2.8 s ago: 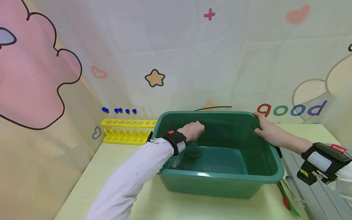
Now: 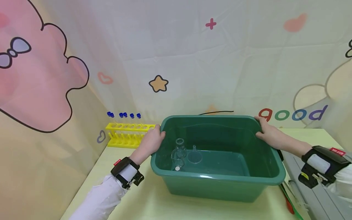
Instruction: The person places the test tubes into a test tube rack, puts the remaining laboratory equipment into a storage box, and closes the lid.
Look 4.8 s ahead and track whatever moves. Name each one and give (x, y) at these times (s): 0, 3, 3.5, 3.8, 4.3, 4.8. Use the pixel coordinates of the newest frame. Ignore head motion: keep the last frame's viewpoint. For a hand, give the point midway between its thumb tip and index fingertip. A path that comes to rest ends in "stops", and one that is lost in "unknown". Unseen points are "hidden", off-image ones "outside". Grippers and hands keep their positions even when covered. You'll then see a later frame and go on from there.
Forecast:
metal tweezers: hidden hidden hidden (279, 129) (242, 127) (223, 145)

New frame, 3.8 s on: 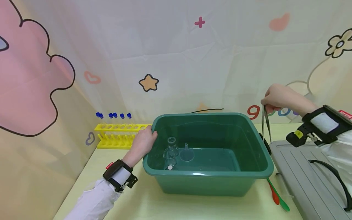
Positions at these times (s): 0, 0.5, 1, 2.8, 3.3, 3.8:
metal tweezers: (266, 124) (232, 124) (214, 142) hidden hidden (207, 161)
right hand: (261, 107) (230, 106) (211, 123) unknown

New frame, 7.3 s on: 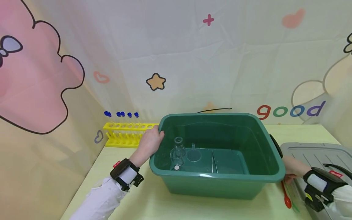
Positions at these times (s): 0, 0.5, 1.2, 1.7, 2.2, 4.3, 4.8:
green plastic spoon: hidden hidden (290, 139) (255, 123) (226, 139) hidden (218, 164)

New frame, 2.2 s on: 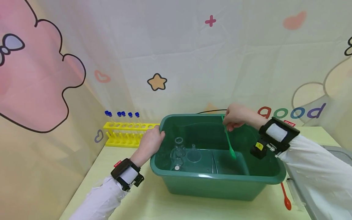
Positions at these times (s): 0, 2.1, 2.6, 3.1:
green plastic spoon: (229, 140) hidden (219, 164) (218, 163)

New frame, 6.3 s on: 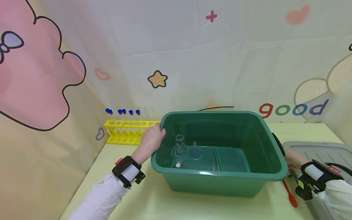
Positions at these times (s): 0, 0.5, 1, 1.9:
red plastic spoon: hidden hidden (293, 160) (258, 125)

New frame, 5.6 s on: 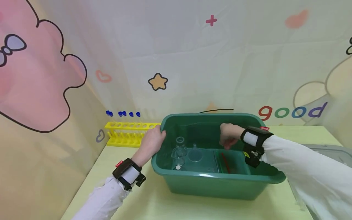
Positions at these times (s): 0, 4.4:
clear graduated cylinder: (296, 194) (273, 122)

